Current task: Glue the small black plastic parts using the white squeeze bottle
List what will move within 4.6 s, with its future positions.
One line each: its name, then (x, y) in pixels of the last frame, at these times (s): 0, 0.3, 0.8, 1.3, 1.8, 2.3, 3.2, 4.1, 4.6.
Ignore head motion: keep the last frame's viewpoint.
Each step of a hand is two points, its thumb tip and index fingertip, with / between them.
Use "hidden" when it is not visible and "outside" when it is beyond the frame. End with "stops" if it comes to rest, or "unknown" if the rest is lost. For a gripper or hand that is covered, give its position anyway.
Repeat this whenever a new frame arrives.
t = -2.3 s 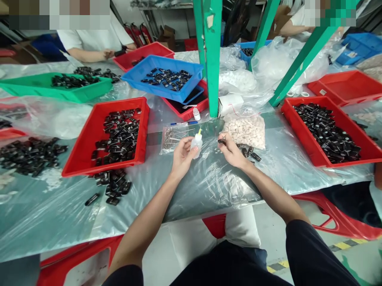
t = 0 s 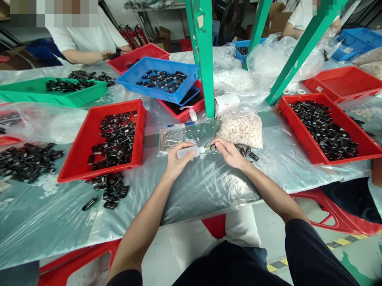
right hand: (215, 143)/(210, 148) (216, 143)/(210, 148) (216, 143)/(210, 147) (216, 142)/(211, 148) (216, 142)/(210, 148) (216, 141)/(212, 148) (212, 145)/(210, 140) stops

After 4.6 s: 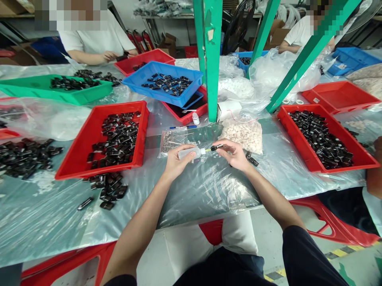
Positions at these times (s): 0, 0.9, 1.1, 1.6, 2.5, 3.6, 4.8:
white squeeze bottle: (190, 153) (195, 148) (204, 160) (212, 173) stops
small black plastic part: (216, 148) (221, 141) (219, 142) (217, 146) (215, 145) (211, 150) (209, 151)
left hand: (196, 152)/(196, 150) (198, 152)/(195, 146) (208, 165)/(205, 156) (210, 176)/(215, 168) (208, 161)/(209, 161) (203, 154)/(202, 152) (204, 154)/(204, 152)
right hand: (216, 150)/(212, 146) (219, 144)/(218, 139) (217, 144)/(217, 140) (215, 149)/(214, 145) (212, 148)/(215, 144) (209, 154)/(211, 149) (208, 155)/(209, 150)

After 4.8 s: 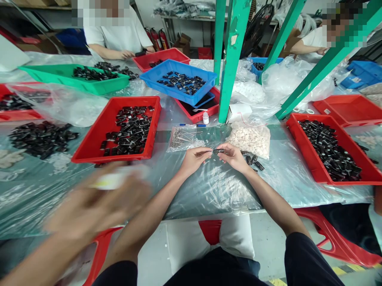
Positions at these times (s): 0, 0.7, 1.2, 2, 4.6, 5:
small black plastic part: (218, 151) (218, 151) (217, 152) (217, 155) (198, 151) (202, 155)
left hand: (213, 153)/(212, 151) (213, 154)/(213, 153) (213, 154)/(212, 153) (215, 155)/(213, 153) (205, 147)/(201, 157) (207, 150)/(204, 159)
right hand: (217, 154)/(217, 150) (217, 154)/(216, 150) (217, 155)/(216, 150) (218, 156)/(216, 153) outside unknown

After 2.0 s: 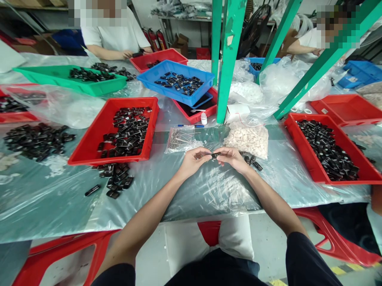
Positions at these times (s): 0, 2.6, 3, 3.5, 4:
small black plastic part: (215, 156) (196, 152) (200, 156) (198, 151) (191, 145)
left hand: (213, 156)/(211, 154) (203, 148)/(199, 158) (206, 151)/(202, 160) (204, 147)/(202, 156) (196, 140)/(197, 149)
right hand: (216, 157)/(214, 154) outside unknown

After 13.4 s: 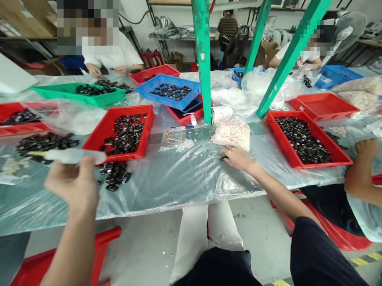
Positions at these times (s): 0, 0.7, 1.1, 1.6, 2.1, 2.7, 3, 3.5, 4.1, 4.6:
white squeeze bottle: hidden (180, 135) (181, 138) (171, 137) (187, 142) (187, 142) (188, 141) (185, 140) (187, 141) (183, 139)
small black plastic part: (223, 157) (200, 135) (202, 139) (196, 138) (203, 138) (205, 135) (206, 134) (206, 135) (209, 136) (211, 141)
right hand: (225, 158)/(222, 154) (198, 140)/(199, 138) (201, 142)/(201, 141) (194, 140)/(193, 138) (202, 140)/(200, 140) (204, 136)/(203, 136) (203, 135)/(204, 137) (204, 133)/(209, 135) (206, 136)/(209, 137) (206, 140)/(211, 146)

